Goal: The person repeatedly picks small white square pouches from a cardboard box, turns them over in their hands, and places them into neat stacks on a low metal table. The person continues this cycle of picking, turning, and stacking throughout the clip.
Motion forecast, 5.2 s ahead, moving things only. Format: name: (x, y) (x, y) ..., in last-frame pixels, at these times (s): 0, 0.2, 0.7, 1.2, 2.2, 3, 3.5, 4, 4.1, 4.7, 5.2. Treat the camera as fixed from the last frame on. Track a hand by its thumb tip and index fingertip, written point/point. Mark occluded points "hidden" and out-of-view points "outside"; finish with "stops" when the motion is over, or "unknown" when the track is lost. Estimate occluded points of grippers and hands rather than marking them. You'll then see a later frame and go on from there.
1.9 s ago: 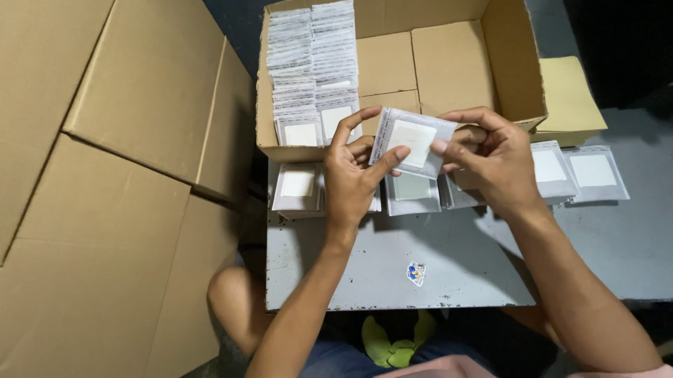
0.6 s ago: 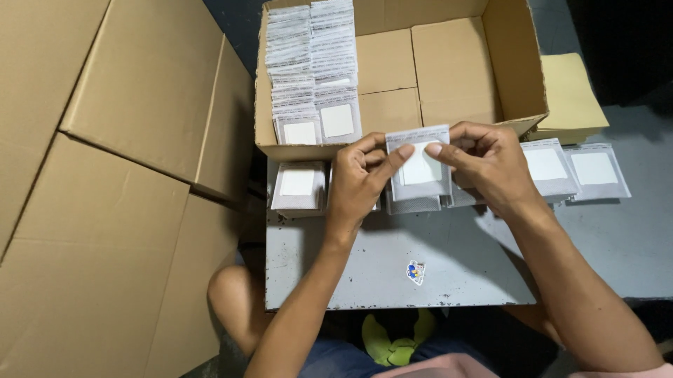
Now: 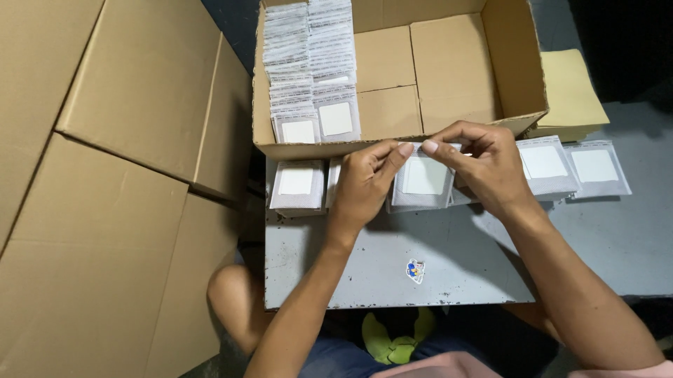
small white square pouch: (425, 174) (424, 171) (422, 162) (434, 172) (446, 134) (406, 120) (413, 121) (424, 129) (426, 132) (422, 165) (426, 162)
left hand: (407, 147)/(411, 167) (400, 142)/(412, 161) (397, 142)/(403, 150) (425, 162)/(415, 162) (431, 184)/(413, 151) (383, 133)/(375, 125) (392, 136)/(383, 128) (401, 144)/(392, 132) (406, 145)/(392, 127) (407, 143)/(406, 143) (396, 140)/(406, 146)
right hand: (428, 148)/(430, 148) (440, 133)/(436, 141) (433, 144)/(438, 147) (424, 152)/(428, 150) (435, 126)/(443, 129) (449, 123)/(457, 126) (421, 159)/(437, 109) (438, 136)/(452, 97) (440, 136)/(459, 96) (444, 128)/(449, 104) (453, 125)/(447, 99)

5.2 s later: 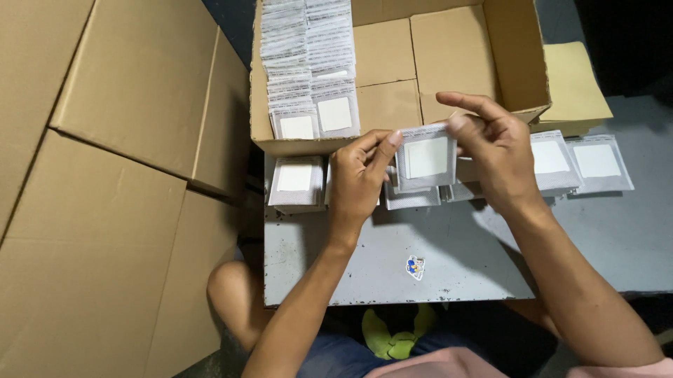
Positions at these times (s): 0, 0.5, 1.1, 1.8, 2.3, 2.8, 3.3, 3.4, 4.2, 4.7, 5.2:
small white square pouch: (426, 158) (422, 148) (408, 135) (414, 119) (436, 113) (503, 90) (664, 138) (649, 146) (604, 159) stops
left hand: (395, 136)/(406, 141) (410, 146)/(399, 132) (397, 137)/(383, 126) (410, 149)/(387, 117) (414, 158)/(397, 126) (413, 165)/(412, 141) (429, 191)/(435, 164) (430, 191)/(436, 161) stops
right hand: (453, 119)/(447, 93) (432, 143)/(448, 95) (434, 144)/(449, 94) (432, 148)/(450, 94) (451, 120)/(470, 87) (522, 104)/(534, 80) outside outside (638, 159)/(653, 147) (632, 163)/(646, 152) (623, 166)/(641, 155)

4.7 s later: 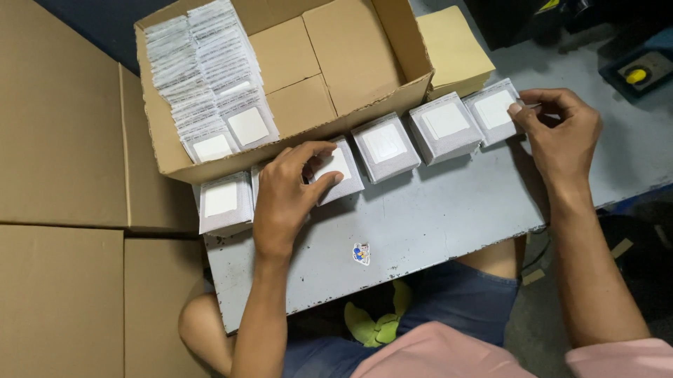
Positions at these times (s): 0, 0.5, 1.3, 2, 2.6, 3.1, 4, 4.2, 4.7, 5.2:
small white square pouch: (248, 125) (248, 125) (248, 125) (248, 125) (249, 127) (255, 115) (306, 129) (313, 143) (321, 155) (315, 146)
left hand: (343, 177)/(333, 151) (342, 178)/(333, 149) (290, 148)/(279, 136) (192, 153)/(175, 130) (168, 159)/(166, 135) (174, 158)/(165, 135) (256, 147)/(260, 146) (272, 153)/(271, 151) (267, 145)/(274, 153) (265, 137)/(270, 134)
right hand: (514, 107)/(522, 95) (507, 112)/(517, 98) (523, 104)/(528, 102) (352, 99)/(352, 83) (241, 133)/(273, 128) (250, 120)/(264, 114) (302, 133)/(307, 117) (308, 129)/(313, 124) (321, 127)/(322, 127) (320, 130)/(320, 126)

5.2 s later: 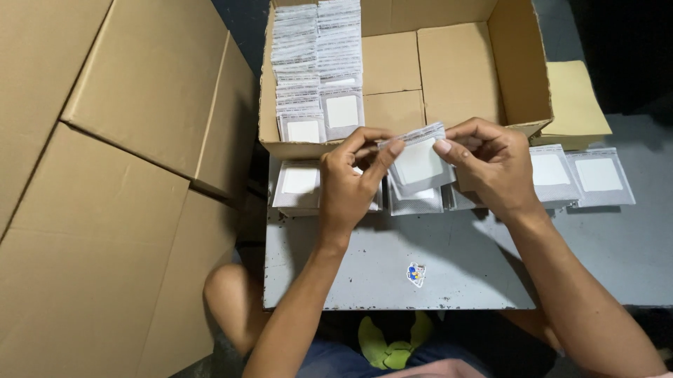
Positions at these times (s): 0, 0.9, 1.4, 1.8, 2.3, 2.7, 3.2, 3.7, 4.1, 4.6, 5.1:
small white square pouch: (417, 161) (408, 161) (409, 150) (408, 146) (424, 146) (410, 147) (415, 151) (408, 130) (411, 141) (417, 137) (409, 129)
left hand: (400, 140)/(399, 138) (403, 145)/(392, 137) (406, 148)/(390, 144) (405, 150)/(386, 146) (408, 153)/(381, 108) (399, 153)/(370, 99) (414, 167)/(378, 100) (403, 159)/(352, 97) (392, 148)/(356, 100) (400, 154)/(362, 105) (408, 160)/(370, 103)
right hand: (439, 148)/(438, 144) (421, 163)/(426, 155) (442, 143)/(443, 136) (435, 147)/(440, 130) (436, 155)/(451, 143) (452, 136)/(448, 148) (446, 135)/(475, 99) (432, 147)/(451, 114) (428, 148)/(451, 122) (430, 151)/(462, 135) (426, 152)/(450, 140)

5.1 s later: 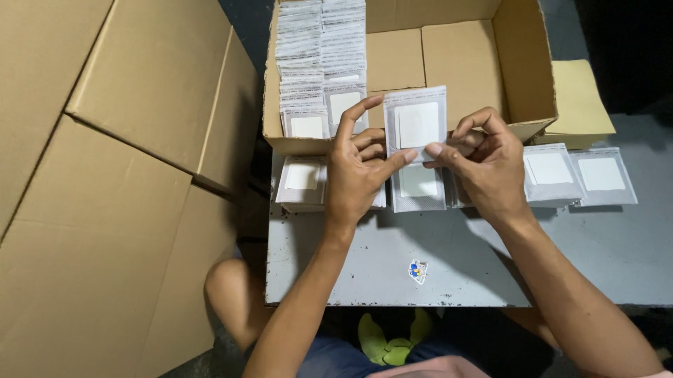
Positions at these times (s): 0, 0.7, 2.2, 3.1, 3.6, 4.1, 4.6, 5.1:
small white square pouch: (416, 125) (418, 141) (419, 146) (428, 125) (428, 120) (421, 168) (430, 166) (406, 155)
left hand: (415, 155)/(378, 98) (398, 141)/(373, 98) (410, 144)/(399, 121) (403, 142)/(406, 127) (401, 139)/(401, 125) (409, 150)/(399, 113) (430, 175)/(404, 109) (397, 140)/(369, 100)
right hand: (432, 148)/(457, 137) (438, 142)/(465, 126) (421, 162)/(448, 99) (456, 133)/(456, 104) (443, 142)/(449, 99) (440, 162)/(441, 162) (437, 142)/(455, 107) (432, 158)/(445, 112)

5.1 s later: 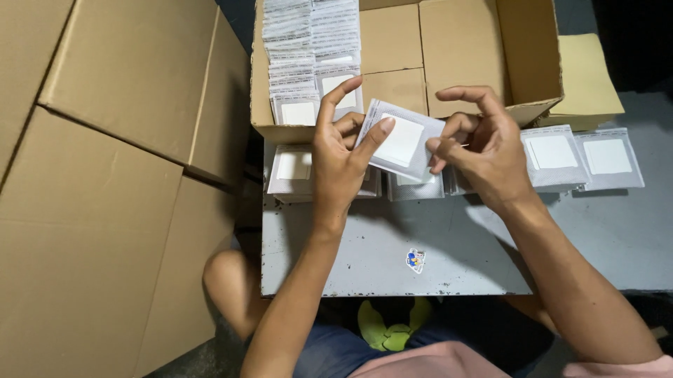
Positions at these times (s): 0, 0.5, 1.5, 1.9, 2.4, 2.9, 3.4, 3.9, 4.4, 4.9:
small white square pouch: (401, 141) (393, 140) (409, 129) (424, 117) (501, 74) outside (641, 151) (626, 156) (617, 158) (613, 158)
left hand: (390, 125)/(360, 82) (388, 121)/(356, 85) (417, 143)/(363, 78) (410, 139)/(368, 81) (415, 146)/(410, 128) (426, 181)/(429, 162) (434, 181)/(438, 159) stops
right hand: (428, 144)/(441, 93) (434, 130)/(437, 96) (425, 139)/(449, 82) (438, 125)/(468, 73) (512, 84)/(562, 60) outside (671, 157)/outside (651, 158)/outside (635, 160)/(661, 154) (632, 161)/(647, 156)

